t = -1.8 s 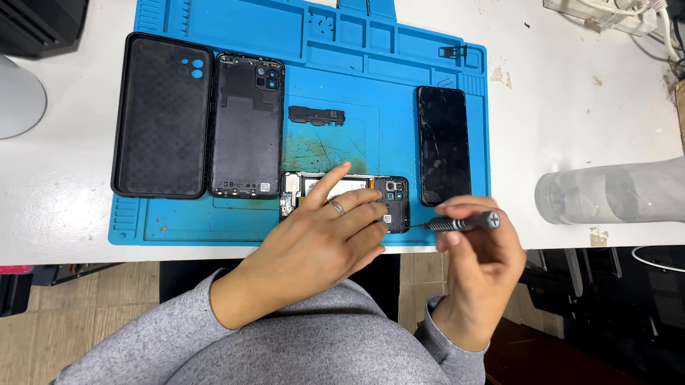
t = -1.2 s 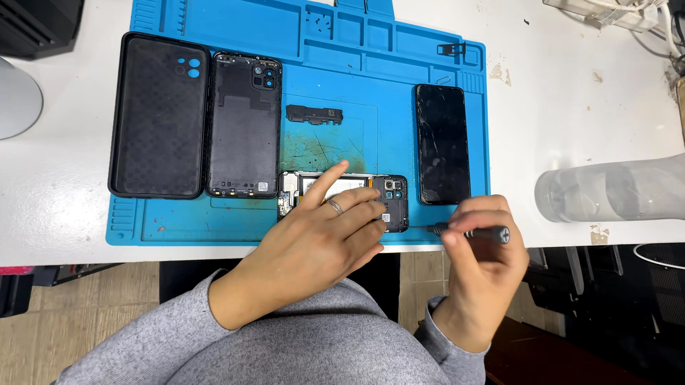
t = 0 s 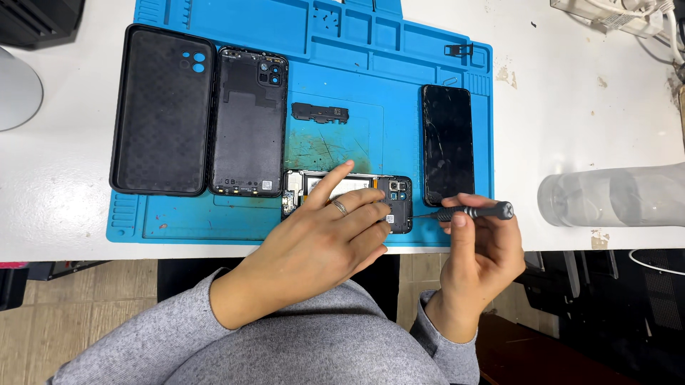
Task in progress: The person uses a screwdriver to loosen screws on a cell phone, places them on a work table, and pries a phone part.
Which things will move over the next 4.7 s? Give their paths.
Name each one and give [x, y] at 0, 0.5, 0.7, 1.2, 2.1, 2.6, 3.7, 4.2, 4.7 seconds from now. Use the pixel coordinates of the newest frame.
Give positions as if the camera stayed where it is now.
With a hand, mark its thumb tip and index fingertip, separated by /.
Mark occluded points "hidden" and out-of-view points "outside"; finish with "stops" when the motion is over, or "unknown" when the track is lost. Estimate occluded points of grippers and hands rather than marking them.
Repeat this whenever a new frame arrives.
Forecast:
dark gray precision screwdriver: [466, 213] [459, 218] [463, 213] [460, 212] [457, 217] [452, 206] [450, 207] [475, 211] [470, 216]
right hand: [462, 210]/[465, 204] [454, 216]/[446, 196] [468, 215]/[466, 199] [446, 218]/[465, 186] [432, 207]/[448, 186] [434, 203]/[432, 200] [441, 199]/[458, 202] [455, 214]/[492, 207] [464, 213]/[472, 206]

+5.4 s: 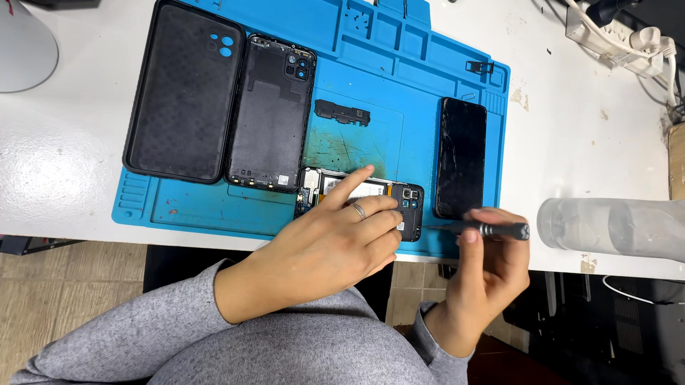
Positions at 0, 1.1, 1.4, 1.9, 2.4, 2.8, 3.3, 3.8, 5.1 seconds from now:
dark gray precision screwdriver: [479, 229] [472, 228] [472, 233] [477, 231] [505, 224] [509, 227] [508, 232] [504, 230] [489, 212]
left hand: [400, 240]/[384, 243] [399, 240]/[382, 244] [398, 239]/[382, 243] [399, 240]/[382, 245] [405, 241]/[395, 237] [417, 228]/[411, 234] [408, 222]/[413, 235] [408, 227]/[414, 231] [399, 240]/[414, 197]
right hand: [474, 227]/[476, 218] [466, 228]/[478, 205] [453, 226]/[466, 225] [462, 223]/[461, 214] [511, 224]/[508, 218] [508, 226]/[506, 218] [512, 232]/[509, 222] [505, 229]/[504, 219] [487, 210]/[480, 201]

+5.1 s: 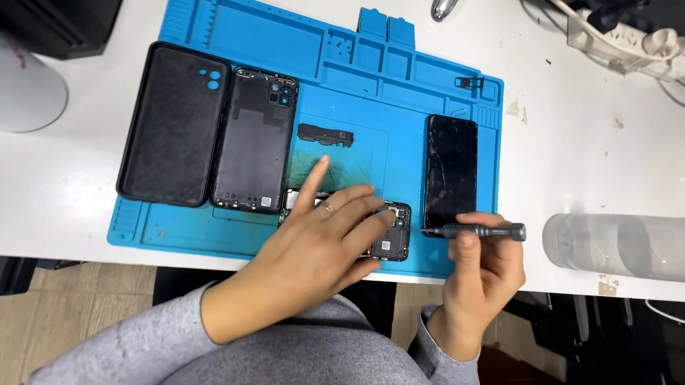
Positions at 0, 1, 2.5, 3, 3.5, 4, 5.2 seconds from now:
dark gray precision screwdriver: [473, 231] [474, 240] [452, 233] [456, 215] [457, 212] [456, 210] [465, 226]
left hand: [378, 261]/[390, 217] [385, 221]/[388, 205] [376, 215]/[378, 203] [379, 235]/[383, 202] [379, 251]/[385, 203] stops
right hand: [470, 229]/[466, 220] [471, 236]/[470, 236] [436, 230]/[469, 235] [448, 206]/[482, 220] [450, 205]/[455, 205] [457, 211]/[483, 203] [456, 231]/[465, 223]

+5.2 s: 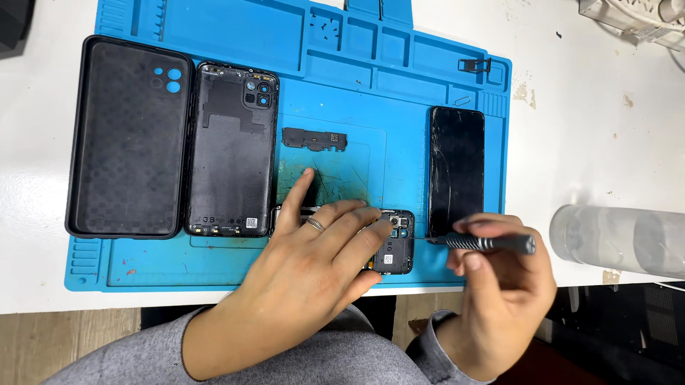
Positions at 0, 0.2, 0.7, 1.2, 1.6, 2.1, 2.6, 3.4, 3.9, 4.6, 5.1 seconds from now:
dark gray precision screwdriver: [477, 243] [478, 249] [482, 248] [480, 252] [504, 245] [510, 250] [507, 247] [518, 250] [523, 248] [482, 233] [482, 233]
left hand: [383, 273]/[385, 227] [384, 272]/[386, 226] [386, 271]/[388, 224] [388, 272]/[387, 226] [393, 275]/[392, 226] [402, 236]/[411, 247] [399, 233]/[407, 247] [384, 228]/[403, 245] [381, 214]/[404, 238] [388, 244]/[410, 223] [389, 238]/[403, 231]
right hand: [468, 249]/[478, 239] [466, 245]/[472, 237] [467, 244]/[481, 234] [475, 253]/[479, 240] [513, 244]/[511, 234] [516, 247]/[512, 239] [513, 243]/[509, 235] [531, 246]/[528, 241] [544, 248]/[535, 239] [474, 222]/[490, 224] [480, 222]/[493, 222]

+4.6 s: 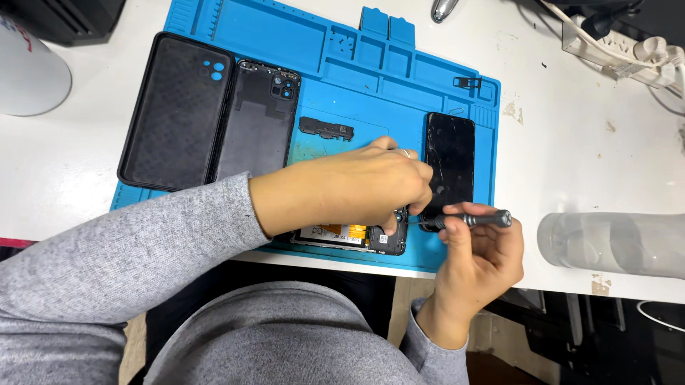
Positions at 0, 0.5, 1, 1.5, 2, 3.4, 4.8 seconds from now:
dark gray precision screwdriver: [462, 220] [463, 220] [458, 224] [451, 228] [451, 225] [487, 230] [499, 237]
left hand: [381, 233]/[401, 216] [381, 226]/[394, 220] [378, 225]/[395, 217] [381, 228]/[396, 215] [383, 226]/[395, 219] [378, 210]/[395, 224] [350, 44]/[356, 27]
right hand: [455, 209]/[470, 213] [460, 210]/[472, 211] [454, 228]/[467, 215] [427, 222]/[456, 212] [424, 220]/[439, 209] [481, 223]/[500, 216] [499, 228]/[513, 227]

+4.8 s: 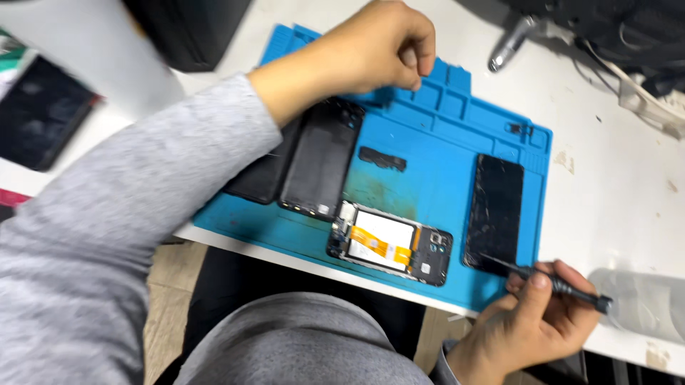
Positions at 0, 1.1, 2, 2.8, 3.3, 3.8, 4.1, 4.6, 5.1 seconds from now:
dark gray precision screwdriver: [546, 281] [528, 266] [508, 247] [494, 234] [495, 234] [499, 241] [499, 243] [500, 244] [492, 239]
left hand: [414, 86]/[423, 74] [393, 244]/[392, 210] [371, 269]/[390, 219] stops
right hand: [547, 273]/[561, 273] [525, 264]/[535, 257] [501, 240]/[510, 241] [494, 241]/[499, 208] [503, 232]/[520, 224] [510, 244]/[527, 245] [510, 245]/[528, 248] [512, 244]/[526, 249] [489, 240]/[492, 239]

